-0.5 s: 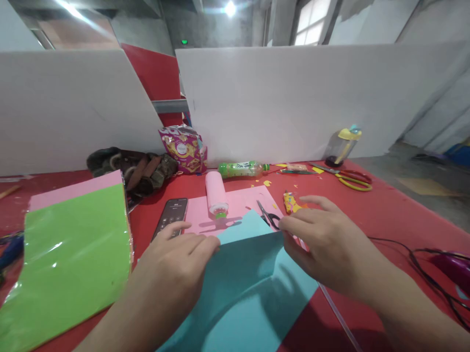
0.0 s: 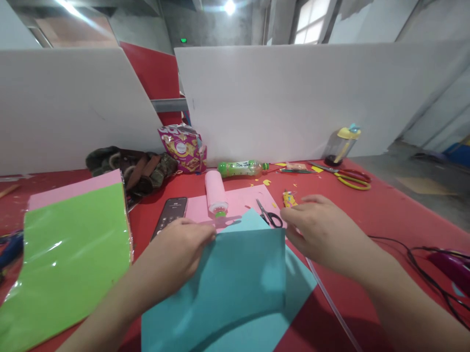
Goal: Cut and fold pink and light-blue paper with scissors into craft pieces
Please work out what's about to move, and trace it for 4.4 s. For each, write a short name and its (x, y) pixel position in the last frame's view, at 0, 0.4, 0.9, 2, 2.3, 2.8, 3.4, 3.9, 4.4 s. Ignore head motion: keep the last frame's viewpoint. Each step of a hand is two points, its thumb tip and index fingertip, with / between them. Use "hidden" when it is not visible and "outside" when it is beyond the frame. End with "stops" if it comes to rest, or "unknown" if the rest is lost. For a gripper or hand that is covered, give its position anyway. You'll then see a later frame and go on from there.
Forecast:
folded light-blue paper sheet: (220, 282) (224, 294) (239, 309) (235, 307) (234, 298) (217, 275) (231, 302) (228, 304) (230, 309)
left hand: (205, 234)/(209, 247) (212, 247)/(213, 263) (241, 261)/(236, 275) (235, 257)/(242, 254) (213, 248)/(224, 255) (188, 236)/(211, 229) (223, 255)/(230, 262) (219, 261)/(228, 265) (222, 266)/(225, 278)
right hand: (291, 220)/(291, 230) (267, 239)/(261, 242) (256, 262)/(255, 272) (261, 249)/(260, 261) (262, 244)/(271, 258) (299, 217)/(304, 231) (253, 259)/(246, 255) (249, 257)/(241, 257) (240, 263)/(242, 265)

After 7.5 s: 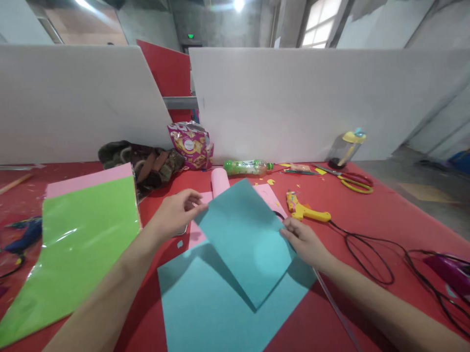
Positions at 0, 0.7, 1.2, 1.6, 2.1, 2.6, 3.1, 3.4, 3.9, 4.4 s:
folded light-blue paper sheet: (248, 240) (247, 232) (259, 253) (258, 294) (250, 292) (234, 296) (245, 309) (242, 308) (237, 299) (241, 303)
left hand: (209, 203)/(204, 201) (224, 216)/(219, 215) (231, 227)/(229, 223) (239, 235)/(240, 239) (232, 236)/(233, 243) (216, 244)/(214, 253) (244, 267)/(249, 269) (239, 262)/(244, 267) (228, 257)/(236, 261) (242, 260)/(244, 265)
right hand: (280, 228)/(285, 235) (277, 228)/(280, 226) (272, 208)/(274, 214) (245, 238)/(242, 241) (256, 243)/(254, 249) (272, 253)/(269, 262) (262, 261)/(261, 267) (267, 257)/(262, 263) (278, 242)/(274, 250) (261, 253)/(257, 261)

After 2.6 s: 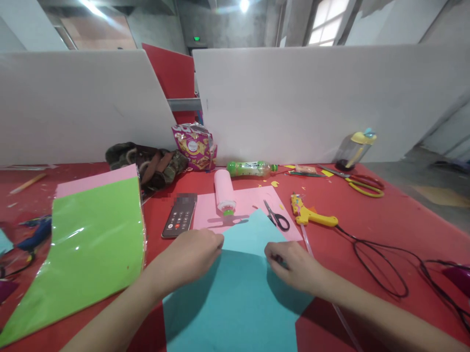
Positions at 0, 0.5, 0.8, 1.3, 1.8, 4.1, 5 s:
folded light-blue paper sheet: (235, 303) (246, 318) (243, 316) (238, 307) (242, 310) (240, 293) (240, 287)
left hand: (217, 248)/(214, 258) (245, 273)/(250, 275) (240, 268)/(245, 273) (229, 262)/(237, 266) (243, 265)/(245, 271) (218, 248)/(229, 251) (221, 214)/(225, 204)
right hand: (275, 260)/(272, 268) (265, 268)/(263, 274) (269, 264)/(264, 270) (281, 247)/(277, 256) (264, 260)/(259, 267) (240, 226)/(228, 219) (245, 212)/(239, 207)

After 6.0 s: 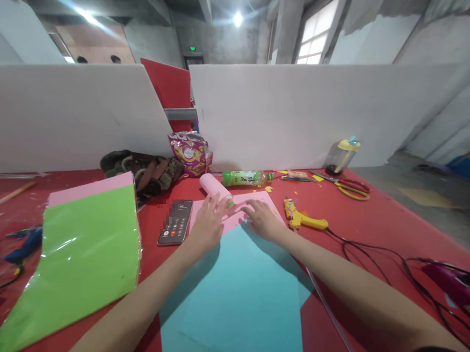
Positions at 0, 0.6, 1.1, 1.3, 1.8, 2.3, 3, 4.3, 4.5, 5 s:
folded light-blue paper sheet: (235, 298) (241, 286) (233, 284) (232, 284) (231, 282) (231, 282) (232, 283) (242, 286) (237, 291) (246, 271)
flat light-blue paper sheet: (303, 288) (303, 288) (286, 288) (220, 236) stops
small black-handled scissors: (269, 221) (266, 220) (265, 221) (266, 221) (269, 220) (282, 217) (278, 252) (283, 259) (280, 253) (288, 259)
left hand: (223, 222)/(229, 201) (241, 310)/(254, 266) (233, 269)/(252, 260) (253, 330)/(265, 273) outside/(267, 277) outside/(268, 285) (251, 334)/(258, 324) (223, 277)/(234, 282) (219, 270)/(228, 279) (221, 267)/(232, 263)
right hand: (250, 219)/(242, 211) (274, 223)/(269, 222) (272, 221)/(268, 221) (274, 222)/(269, 222) (276, 221)/(268, 217) (296, 229)/(278, 215) (284, 252)/(278, 242) (281, 271)/(282, 254) (283, 262)/(282, 250) (273, 285)/(273, 246)

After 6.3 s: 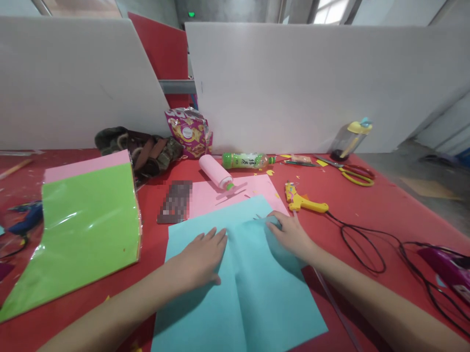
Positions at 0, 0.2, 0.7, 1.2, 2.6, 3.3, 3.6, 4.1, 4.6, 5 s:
folded light-blue paper sheet: (236, 288) (234, 289) (243, 283) (243, 282) (244, 274) (243, 271) (243, 271) (243, 257) stops
left hand: (212, 280)/(229, 239) (217, 277)/(230, 237) (227, 278)/(230, 235) (228, 282)/(229, 235) (229, 273)/(227, 238) (226, 288)/(230, 224) (226, 289)/(230, 225) (227, 278)/(228, 221) unknown
right hand: (268, 222)/(265, 224) (269, 220)/(266, 223) (271, 216)/(270, 219) (273, 216)/(276, 222) (277, 220)/(290, 228) (278, 220)/(280, 225) (280, 222)/(280, 229) (281, 219)/(289, 227) (284, 226)/(286, 233) (284, 226)/(293, 237)

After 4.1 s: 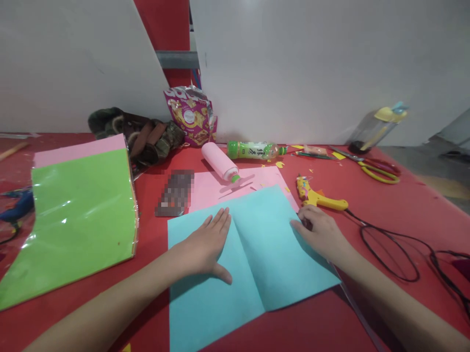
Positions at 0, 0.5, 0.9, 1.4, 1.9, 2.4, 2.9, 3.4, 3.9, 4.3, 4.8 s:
right hand: (294, 218)/(303, 228) (296, 226)/(298, 234) (297, 226)/(306, 239) (299, 229)/(311, 239) (301, 232)/(310, 240) (307, 244)/(305, 234) (309, 252)/(315, 256) (313, 255)/(316, 255) (316, 259)/(321, 263) (318, 262)/(318, 261) (317, 259)/(309, 255)

